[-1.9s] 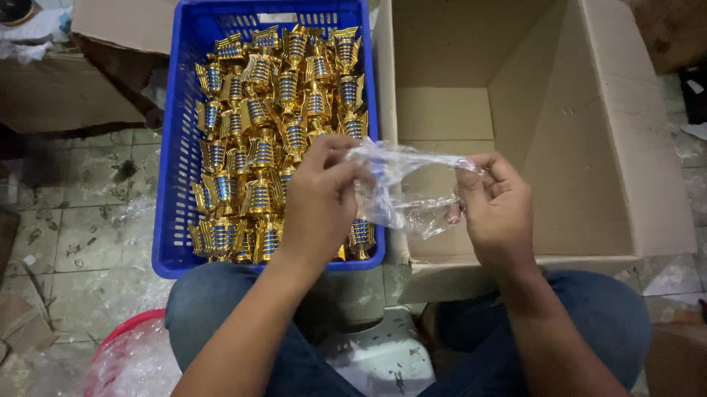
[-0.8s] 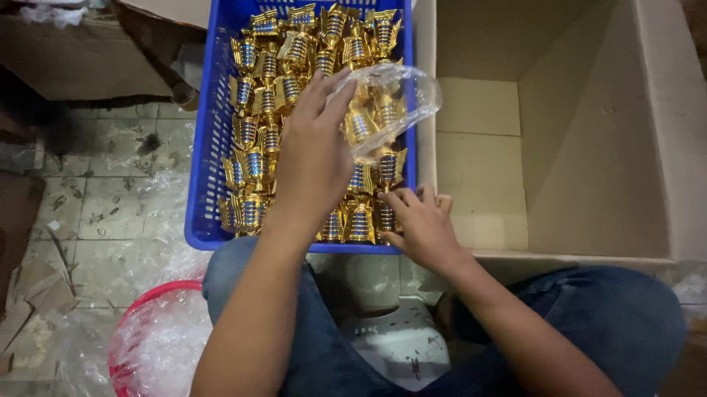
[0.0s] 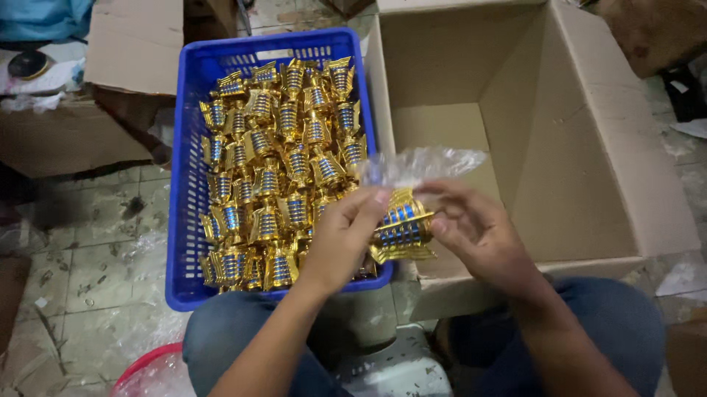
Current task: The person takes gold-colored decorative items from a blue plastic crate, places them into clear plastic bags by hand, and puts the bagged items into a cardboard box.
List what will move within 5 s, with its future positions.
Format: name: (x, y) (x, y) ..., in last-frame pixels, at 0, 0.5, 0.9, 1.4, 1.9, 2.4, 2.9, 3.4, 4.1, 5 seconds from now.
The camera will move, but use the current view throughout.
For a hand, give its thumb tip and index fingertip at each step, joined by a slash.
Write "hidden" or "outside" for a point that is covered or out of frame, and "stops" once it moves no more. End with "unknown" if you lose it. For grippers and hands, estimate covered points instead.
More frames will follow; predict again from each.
gold trophy ornament with blue stripes: (400, 225) (392, 234) (400, 230) (399, 236) (487, 185) (417, 202) (404, 193) (421, 189) (408, 213) (429, 224)
clear plastic bag: (420, 169) (414, 188) (414, 170) (407, 164) (324, 151) (400, 180) (397, 191) (433, 187) (437, 205) (442, 192)
left hand: (379, 195)/(395, 195) (378, 210)/(393, 204) (382, 206)/(401, 187) (387, 211)/(400, 188) (341, 191)/(343, 160) (379, 225)/(387, 161) (402, 253)/(454, 207) (445, 273)/(460, 258) (434, 224)/(407, 185) (424, 232)/(390, 180)
right hand: (432, 220)/(420, 197) (418, 241)/(409, 219) (425, 247)/(416, 209) (432, 263)/(424, 227) (508, 211)/(505, 159) (421, 234)/(443, 177) (414, 221)/(432, 198) (417, 213)/(443, 172) (412, 238)/(427, 194) (450, 195)/(480, 144)

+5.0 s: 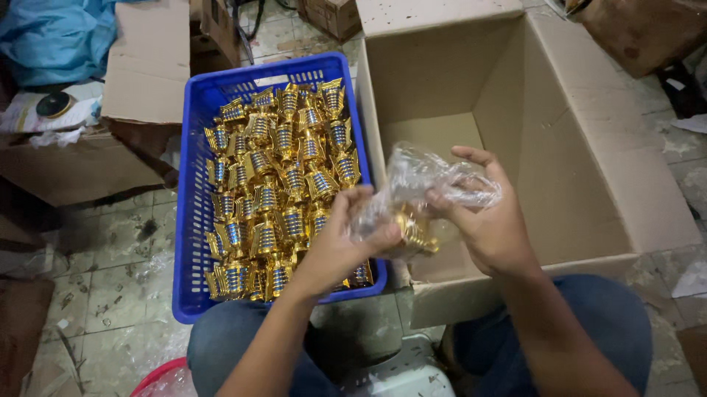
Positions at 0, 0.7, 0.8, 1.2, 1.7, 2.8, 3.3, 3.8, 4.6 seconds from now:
gold trophy ornament with blue stripes: (409, 228) (415, 266) (405, 275) (404, 284) (435, 260) (424, 262) (451, 243) (400, 236) (378, 230)
clear plastic bag: (420, 198) (422, 243) (421, 248) (419, 252) (430, 247) (414, 252) (425, 225) (424, 210) (385, 202)
left hand: (400, 235)/(373, 190) (413, 263)/(414, 234) (417, 263)/(416, 238) (405, 250)/(412, 246) (451, 287)/(429, 236) (403, 241)/(401, 256) (373, 269)/(361, 186) (422, 247)/(412, 230) (386, 211)/(383, 201)
right hand: (428, 201)/(454, 151) (415, 245)/(414, 202) (420, 207)/(422, 199) (426, 244)/(412, 206) (437, 234)/(428, 223) (450, 237)/(443, 221) (460, 234)/(454, 225) (495, 221)/(486, 219) (451, 219)/(440, 195)

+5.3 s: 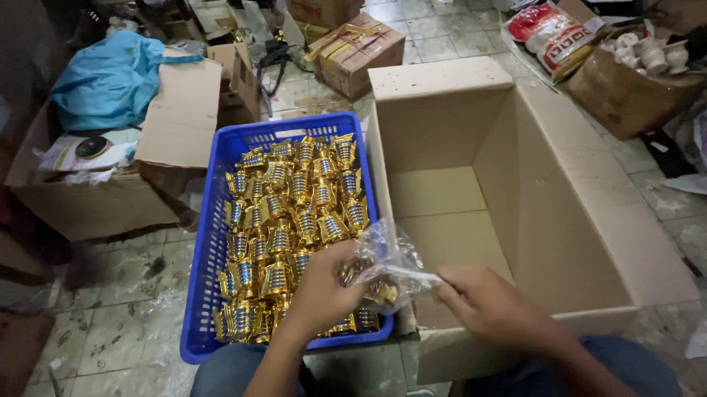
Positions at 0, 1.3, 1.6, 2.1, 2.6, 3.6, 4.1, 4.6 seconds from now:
gold trophy ornament with blue stripes: (373, 282) (450, 295) (434, 279) (419, 231) (372, 252) (416, 278) (421, 303) (418, 292)
clear plastic bag: (384, 268) (451, 272) (433, 264) (412, 225) (375, 254) (415, 267) (425, 288) (409, 281)
left hand: (377, 276)/(385, 266) (437, 286)/(489, 295) (390, 262)/(395, 240) (394, 240)/(406, 245) (372, 256)/(383, 264) (419, 279)/(425, 295) (420, 295)/(418, 320) (396, 270)/(400, 298)
right hand: (437, 286)/(445, 300) (448, 245)/(442, 241) (449, 241)/(438, 234) (417, 248)/(419, 245) (409, 271)/(416, 270) (426, 285)/(428, 277) (422, 292)/(408, 254) (406, 275)/(401, 239)

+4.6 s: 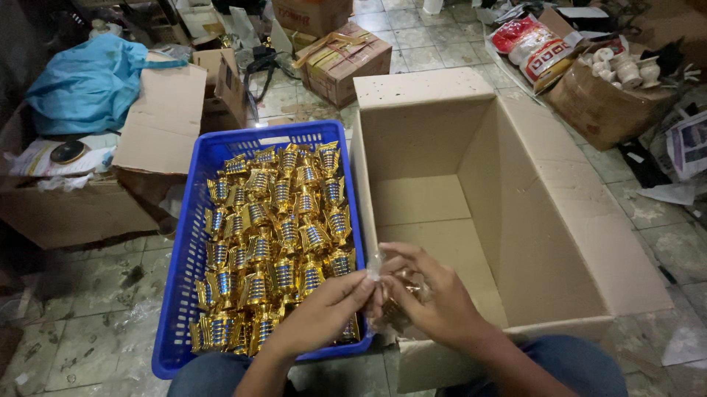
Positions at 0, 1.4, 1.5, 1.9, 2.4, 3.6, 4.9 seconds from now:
gold trophy ornament with blue stripes: (398, 303) (398, 300) (396, 301) (379, 287) (365, 279) (366, 294) (362, 281)
clear plastic bag: (389, 292) (385, 290) (386, 287) (377, 272) (365, 273) (366, 286) (365, 272)
left hand: (375, 282)/(380, 310) (369, 288)/(375, 314) (370, 286)/(375, 310) (367, 267)/(368, 266) (358, 262)/(363, 255) (366, 271)/(364, 286) (351, 252)/(344, 261)
right hand: (386, 287)/(381, 250) (380, 297)/(379, 293) (382, 292)/(383, 295) (378, 276)/(385, 274) (380, 272)/(374, 267) (368, 283)/(374, 276) (396, 259)/(384, 276)

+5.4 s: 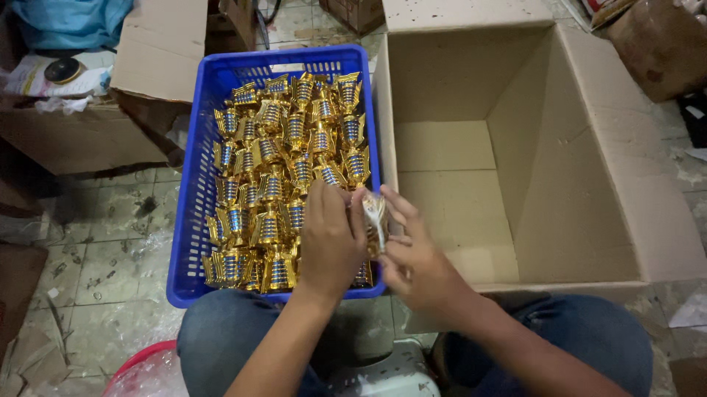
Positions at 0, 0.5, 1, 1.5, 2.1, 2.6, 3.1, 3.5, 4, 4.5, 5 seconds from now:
gold trophy ornament with blue stripes: (373, 226) (368, 223) (390, 231) (433, 162) (412, 235) (398, 237) (395, 243) (400, 231) (394, 244) (397, 229) (395, 241)
clear plastic bag: (374, 218) (370, 217) (383, 225) (425, 162) (412, 235) (399, 236) (396, 242) (400, 230) (394, 243) (398, 228) (396, 239)
left hand: (360, 194)/(354, 206) (345, 188)/(342, 206) (357, 195)/(361, 213) (330, 212)/(331, 201) (322, 236)/(324, 221) (322, 239)/(324, 225) (321, 240)/(323, 228) stops
right hand: (382, 259)/(372, 262) (370, 260)/(392, 251) (376, 252)/(391, 214) (428, 162)/(424, 155) (416, 229)/(414, 223) (405, 233)/(398, 226) (397, 238)/(392, 231) (406, 223)/(396, 221) (405, 242)/(389, 229) (404, 220)/(399, 217) (397, 235)/(394, 228)

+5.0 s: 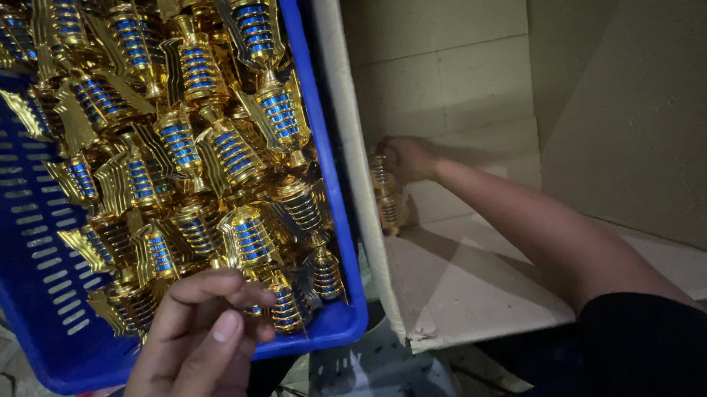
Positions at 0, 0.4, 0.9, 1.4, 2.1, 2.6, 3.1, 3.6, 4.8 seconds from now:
gold trophy ornament with blue stripes: (300, 207) (300, 207) (300, 207) (300, 207) (300, 207) (300, 207) (300, 207) (325, 210) (466, 366)
clear plastic bag: hidden hidden hidden hidden hidden hidden (29, 298) outside (200, 296)
left hand: (231, 322)/(237, 284) (225, 323)/(230, 285) (227, 322)/(234, 283) (232, 321)/(239, 284) outside outside (70, 297)/(50, 281) outside (163, 310)/(121, 248)
right hand: (383, 165)/(377, 154) (374, 159)/(384, 132) (406, 201)/(415, 207) (388, 214)/(388, 226) (412, 55)/(428, 47) (231, 292)/(207, 215) (254, 271)/(230, 209) (322, 346)/(270, 253) outside

